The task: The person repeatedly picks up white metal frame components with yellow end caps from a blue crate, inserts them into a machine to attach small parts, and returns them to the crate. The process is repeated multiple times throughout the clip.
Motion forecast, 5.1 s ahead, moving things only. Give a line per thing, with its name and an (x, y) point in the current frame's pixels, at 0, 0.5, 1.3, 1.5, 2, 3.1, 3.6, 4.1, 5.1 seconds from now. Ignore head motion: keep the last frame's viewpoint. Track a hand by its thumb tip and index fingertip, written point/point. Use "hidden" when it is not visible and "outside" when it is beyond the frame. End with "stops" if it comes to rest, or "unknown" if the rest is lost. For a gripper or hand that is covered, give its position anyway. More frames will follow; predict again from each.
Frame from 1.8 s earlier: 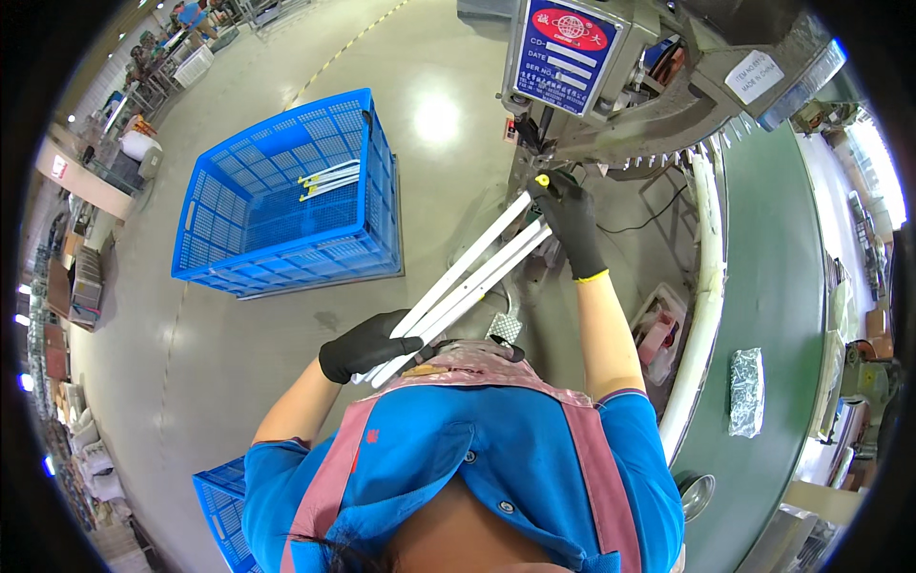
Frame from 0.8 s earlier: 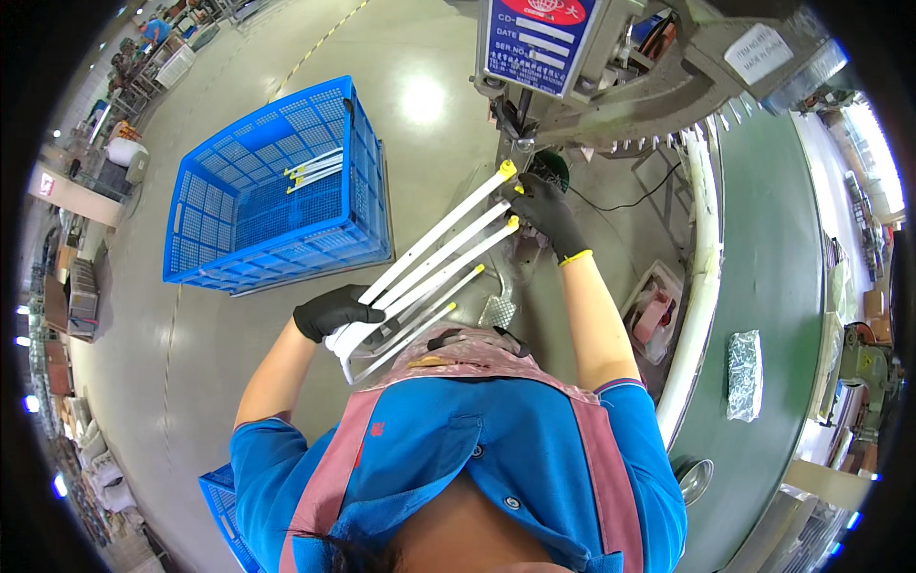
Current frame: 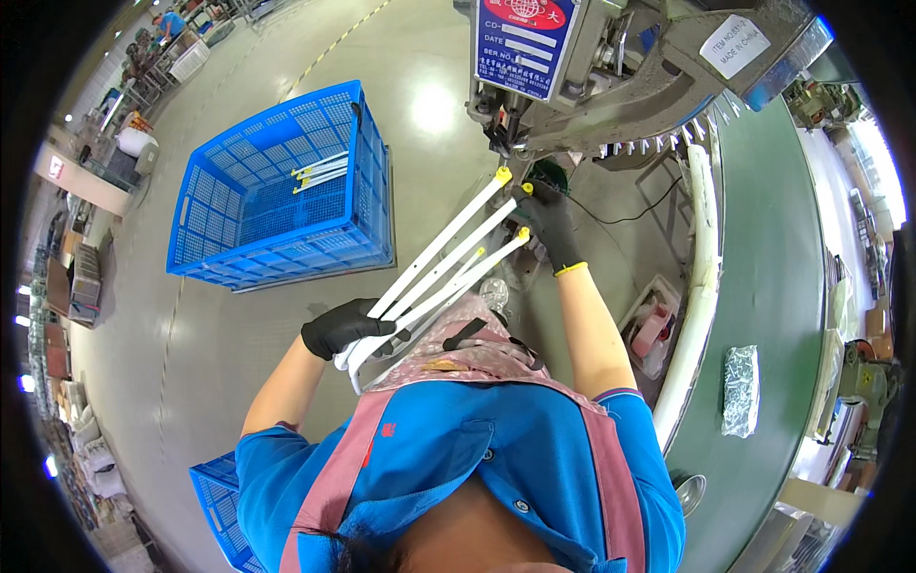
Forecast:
bundle of white U-shaped metal frames with yellow caps: (432, 274) (439, 271) (422, 267) (419, 275) (421, 278) (406, 280) (404, 288) (409, 284) (374, 270)
left hand: (395, 329)/(406, 318) (402, 334)/(411, 321) (385, 339)/(393, 332) (385, 342)/(397, 333) (383, 351)/(398, 336) (386, 358)/(394, 337) (381, 362)/(390, 345) (375, 358)/(383, 344) (357, 340)/(367, 314)
right hand: (516, 191)/(520, 192) (517, 173)/(520, 165) (496, 167)/(503, 166) (492, 180)/(502, 178) (509, 227)/(515, 225) (500, 167)/(503, 158) (500, 163)/(504, 158) (491, 190)/(487, 171) (518, 261)/(511, 270)

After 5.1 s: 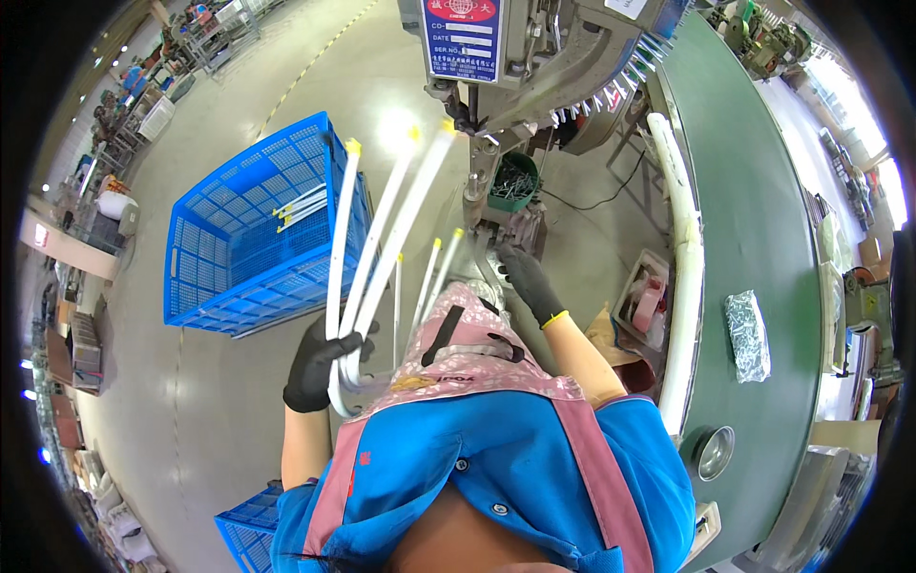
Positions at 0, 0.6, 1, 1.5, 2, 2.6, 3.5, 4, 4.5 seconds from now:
bundle of white U-shaped metal frames with yellow caps: (366, 272) (327, 223) (378, 227) (381, 246) (447, 245) (412, 260) (403, 263) (405, 275) (412, 279)
left hand: (359, 341)/(366, 317) (258, 208)/(296, 143) (245, 255)/(286, 214) (298, 326)/(317, 324) (394, 298)/(418, 286) (364, 324)/(378, 306) (361, 307)/(375, 303) (357, 322)/(368, 316) (371, 333)/(381, 325)
right hand: (503, 249)/(498, 261) (442, 309)/(394, 316) (546, 243)/(517, 214) (413, 222)/(389, 214) (359, 331)/(351, 318) (495, 171)/(506, 154) (476, 159)/(486, 159) (483, 179)/(488, 180) (481, 193)/(482, 185)

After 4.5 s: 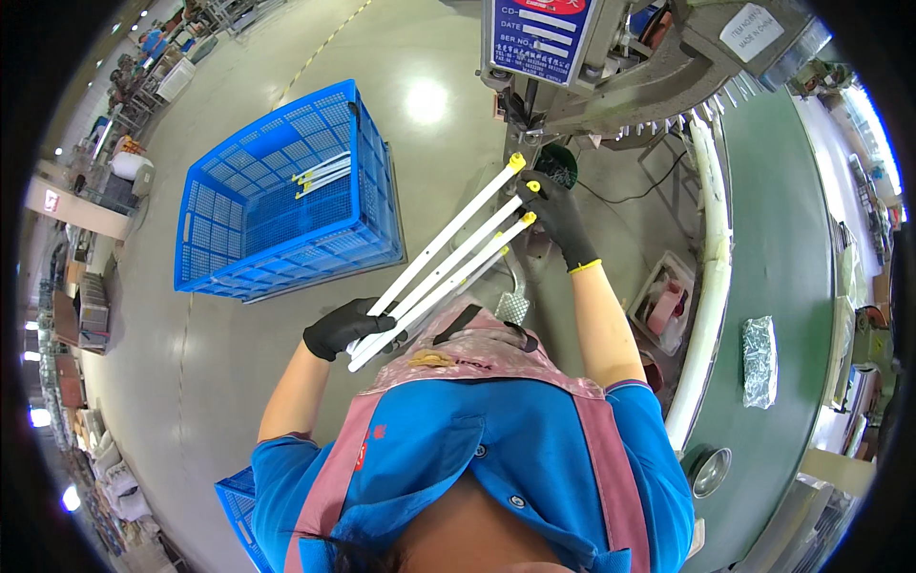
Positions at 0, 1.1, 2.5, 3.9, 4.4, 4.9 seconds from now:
bundle of white U-shaped metal frames with yellow caps: (439, 272) (444, 272) (432, 268) (436, 258) (421, 281) (410, 277)
left hand: (393, 327)/(403, 316) (406, 331)/(413, 324) (392, 351)/(398, 343) (407, 363)/(413, 340) (412, 361)/(416, 338) (398, 357)/(401, 335)
right hand: (519, 188)/(520, 179) (520, 178)/(523, 165) (491, 158)/(495, 156) (506, 152)/(514, 139) (522, 156)/(525, 148) (508, 156)/(511, 155)

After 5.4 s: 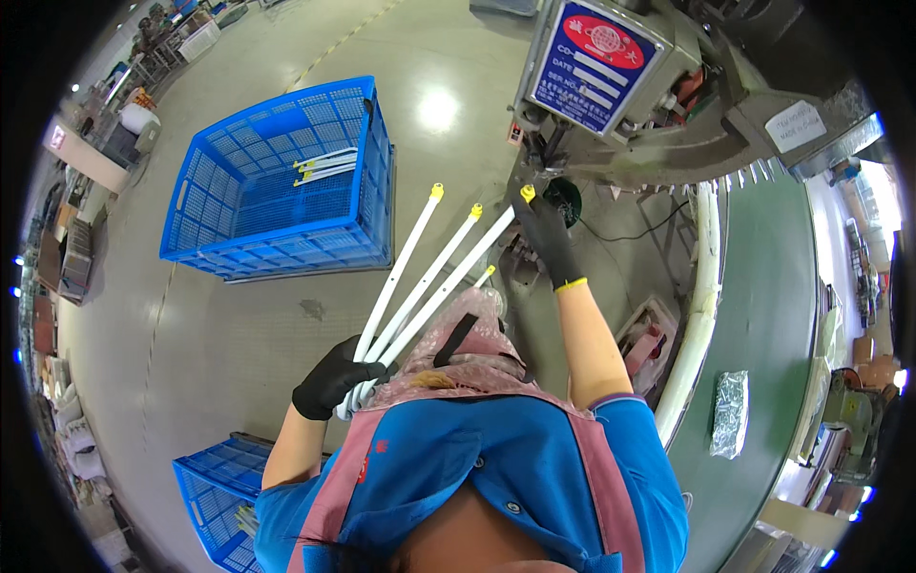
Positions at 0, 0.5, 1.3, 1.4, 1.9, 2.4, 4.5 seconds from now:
bundle of white U-shaped metal frames with yellow caps: (412, 298) (409, 304) (218, 387) (195, 408) outside outside hidden
left hand: (383, 372)/(389, 351) (387, 375)/(395, 345) (225, 400)/(212, 350) (196, 423)/(183, 371) outside outside (282, 320)/(284, 316)
right hand: (515, 200)/(519, 201) (528, 265)/(523, 263) (389, 330)/(375, 325) (345, 355)/(330, 349) (313, 532)/(309, 517) (319, 565)/(315, 554) (368, 250)/(381, 247)

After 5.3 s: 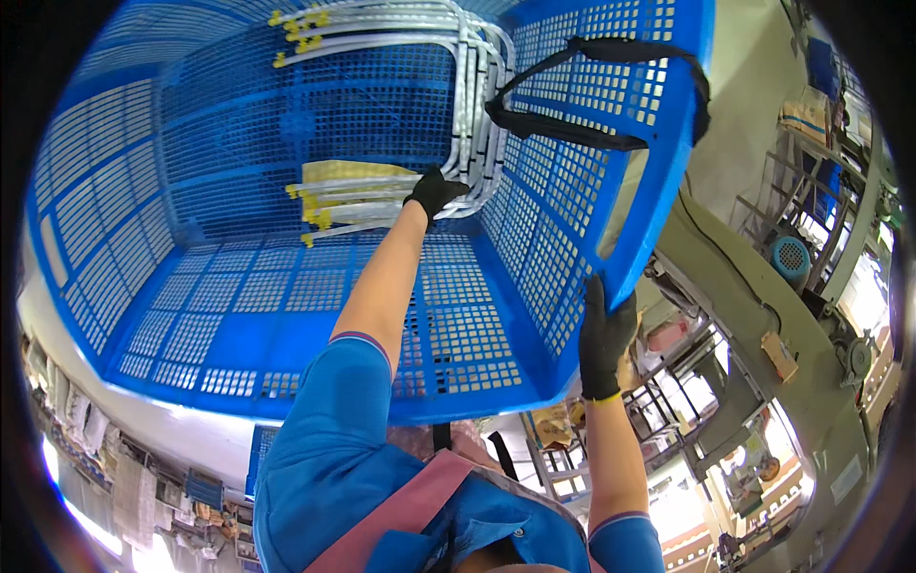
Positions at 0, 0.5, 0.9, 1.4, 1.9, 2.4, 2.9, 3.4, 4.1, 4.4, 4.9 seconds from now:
bundle of white U-shaped metal frames with yellow caps: (469, 122) (480, 128) (490, 120) (449, 199) outside outside outside outside (596, 572) (609, 553) (626, 550)
left hand: (471, 190)/(443, 166) (492, 199)/(483, 172) (518, 204)/(496, 178) (411, 279)/(426, 227) outside outside (479, 551)/(473, 539) outside/(484, 562) (558, 551)/(555, 539) (562, 549)/(556, 531) (578, 552)/(579, 531)
right hand: (595, 281)/(603, 277) (600, 302)/(610, 296) (595, 295)/(603, 289) (574, 259)/(590, 258) (707, 437)/(639, 387) outside outside outside (612, 534)/(606, 530) (670, 509)/(683, 500) (709, 501)/(718, 488)

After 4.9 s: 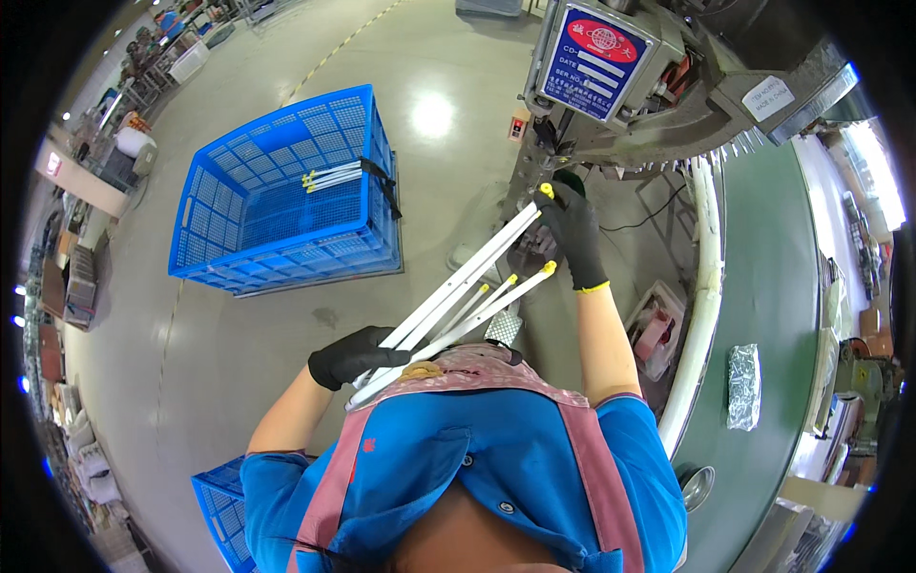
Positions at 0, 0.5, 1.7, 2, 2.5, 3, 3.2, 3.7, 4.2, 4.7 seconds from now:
bundle of white U-shaped metal frames with yellow caps: (452, 298) (455, 278) (456, 303) (456, 295) (463, 284) (462, 287) (463, 287) (459, 280) (460, 284) (460, 291)
left hand: (407, 359)/(416, 345) (404, 317)/(411, 324) (405, 332)/(409, 342) (408, 342)/(418, 336) (420, 346)/(427, 338) (418, 342)/(425, 338) (421, 343)/(429, 339) (421, 340)/(431, 334) (422, 340)/(428, 339) (427, 355)/(429, 353)
right hand: (537, 194)/(546, 187) (538, 179)/(546, 169) (524, 185)/(528, 190) (536, 203)/(540, 200) (541, 198)/(542, 194) (539, 203)/(542, 199) (542, 202)/(545, 196) (541, 177)/(538, 169) (535, 180)/(537, 172) (536, 181)/(536, 178)

